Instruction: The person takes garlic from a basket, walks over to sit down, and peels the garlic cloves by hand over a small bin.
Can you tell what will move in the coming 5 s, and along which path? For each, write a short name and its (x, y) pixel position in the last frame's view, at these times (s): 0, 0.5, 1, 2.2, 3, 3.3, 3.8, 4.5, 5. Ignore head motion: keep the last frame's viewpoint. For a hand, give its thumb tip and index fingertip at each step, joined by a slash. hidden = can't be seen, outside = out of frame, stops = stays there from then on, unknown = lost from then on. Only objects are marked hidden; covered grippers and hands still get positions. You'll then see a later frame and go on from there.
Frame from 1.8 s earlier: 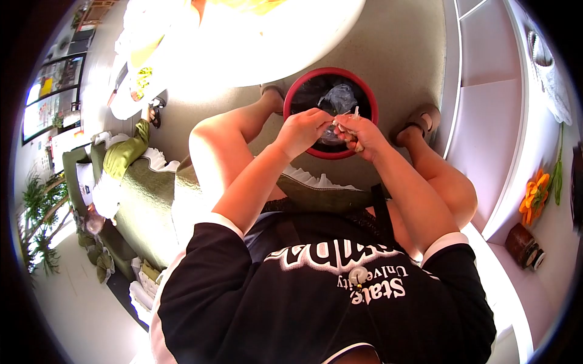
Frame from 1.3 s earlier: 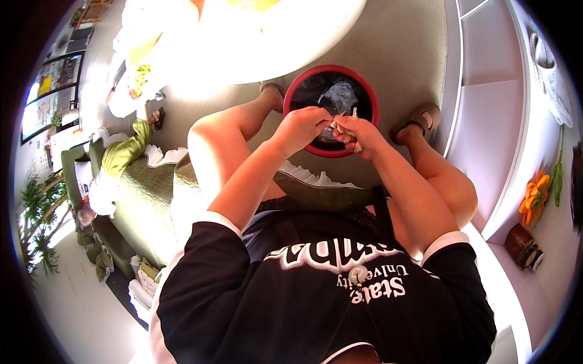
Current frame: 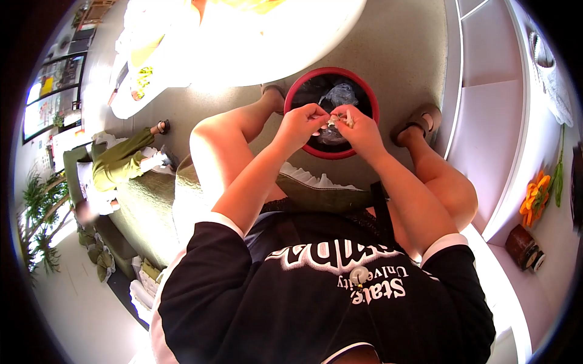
garlic clove: (332, 120) (332, 123) (331, 121) (334, 121) (339, 111) (336, 115) (333, 116) (334, 117) (346, 104)
left hand: (327, 118)/(326, 119) (327, 121)/(322, 121) (325, 119)/(323, 121) (328, 118)/(327, 121) (324, 113)/(326, 119) (327, 115)/(327, 118) (328, 119)/(330, 125) (323, 120)/(320, 120) (313, 119)/(315, 117)
right hand: (337, 120)/(337, 114) (336, 124)/(336, 117) (337, 123)/(335, 115) (335, 127)/(339, 115) (344, 115)/(337, 110) (338, 116)/(334, 113) (337, 114)/(333, 114) (340, 112)/(334, 118) (357, 100)/(341, 107)

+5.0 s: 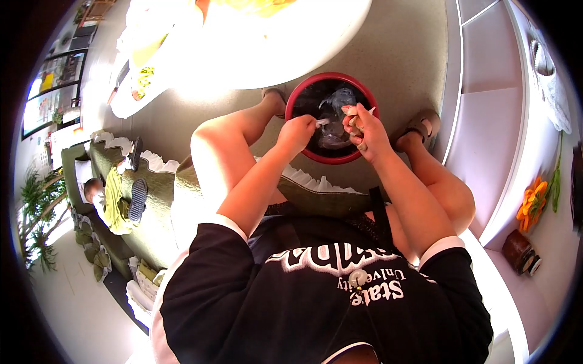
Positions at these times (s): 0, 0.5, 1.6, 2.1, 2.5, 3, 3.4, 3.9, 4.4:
garlic clove: (348, 110) (336, 125) (336, 119) (335, 120) (334, 119) (336, 120) (336, 115) (337, 121) (336, 123)
left hand: (314, 124)/(316, 121) (333, 122)/(335, 116) (330, 122)/(329, 127) (328, 118)/(327, 118) (331, 120)/(331, 114) (332, 120)/(330, 117) (330, 115)/(329, 112) (330, 123)/(328, 118) (329, 121)/(325, 117)
right hand: (359, 106)/(343, 113) (343, 117)/(335, 127) (340, 117)/(337, 118) (339, 117)/(336, 120) (335, 122)/(336, 122) (333, 126)/(336, 121) (338, 119)/(337, 114) (334, 127)/(339, 118) (337, 127)/(337, 117)

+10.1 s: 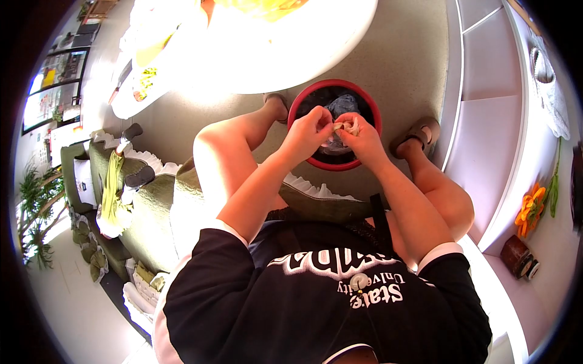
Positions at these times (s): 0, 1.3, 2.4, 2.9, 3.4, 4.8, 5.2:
garlic clove: (338, 126) (341, 120) (343, 120) (338, 122) (268, 47) (279, 56) (279, 56)
left hand: (332, 126)/(328, 123) (334, 125)/(332, 118) (334, 124)/(335, 116) (337, 121)/(337, 117) (270, 61)/(263, 59) (339, 133)/(331, 128) (334, 125)/(334, 125)
right hand: (339, 131)/(340, 124) (342, 124)/(343, 119) (352, 114)/(344, 124) (350, 116)/(342, 119) (357, 114)/(346, 118) (346, 119)/(342, 127) (348, 117)/(345, 124)

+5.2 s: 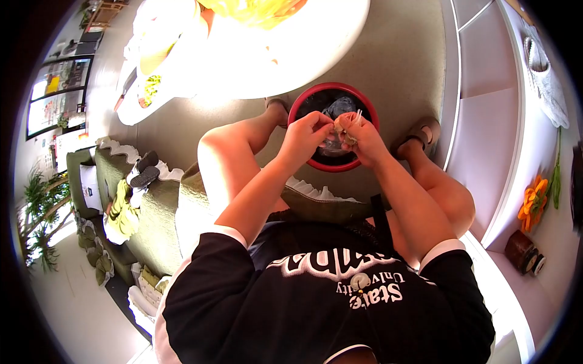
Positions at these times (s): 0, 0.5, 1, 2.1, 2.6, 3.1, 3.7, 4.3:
left hand: (330, 126)/(330, 126) (331, 127)/(327, 127) (328, 126)/(325, 127) (332, 127)/(328, 125) (324, 120)/(320, 120) (333, 126)/(328, 124) stops
right hand: (344, 117)/(341, 124) (344, 118)/(340, 123) (335, 126)/(334, 123) (336, 131)/(332, 128) (338, 128)/(332, 124) (343, 120)/(338, 120) (341, 121)/(338, 123) (340, 124)/(337, 123)

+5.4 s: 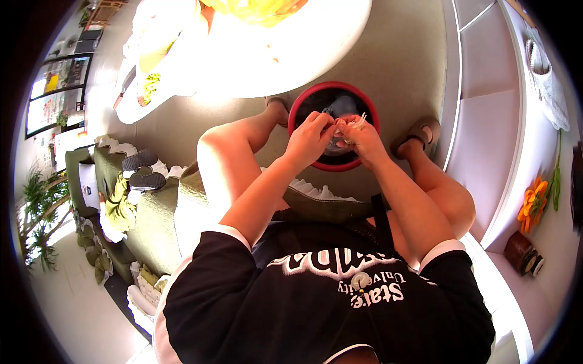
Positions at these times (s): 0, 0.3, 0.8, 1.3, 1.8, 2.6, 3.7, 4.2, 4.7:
garlic clove: (339, 124) (336, 125) (338, 126) (336, 127) (335, 123) (344, 123) (337, 124) (287, 49) (295, 46)
left hand: (333, 128)/(331, 125) (331, 129)/(328, 127) (321, 127)/(320, 124) (326, 125)/(324, 123) (324, 128)/(323, 125) (315, 125)/(315, 124) (328, 123)/(330, 116) (290, 51)/(286, 44) (342, 139)/(347, 127)
right hand: (342, 121)/(339, 122) (340, 123)/(338, 125) (345, 122)/(340, 119) (342, 123)/(338, 122) (336, 129)/(337, 121) (354, 120)/(341, 115) (345, 123)/(341, 121) (360, 111)/(349, 113) (357, 115)/(345, 116)

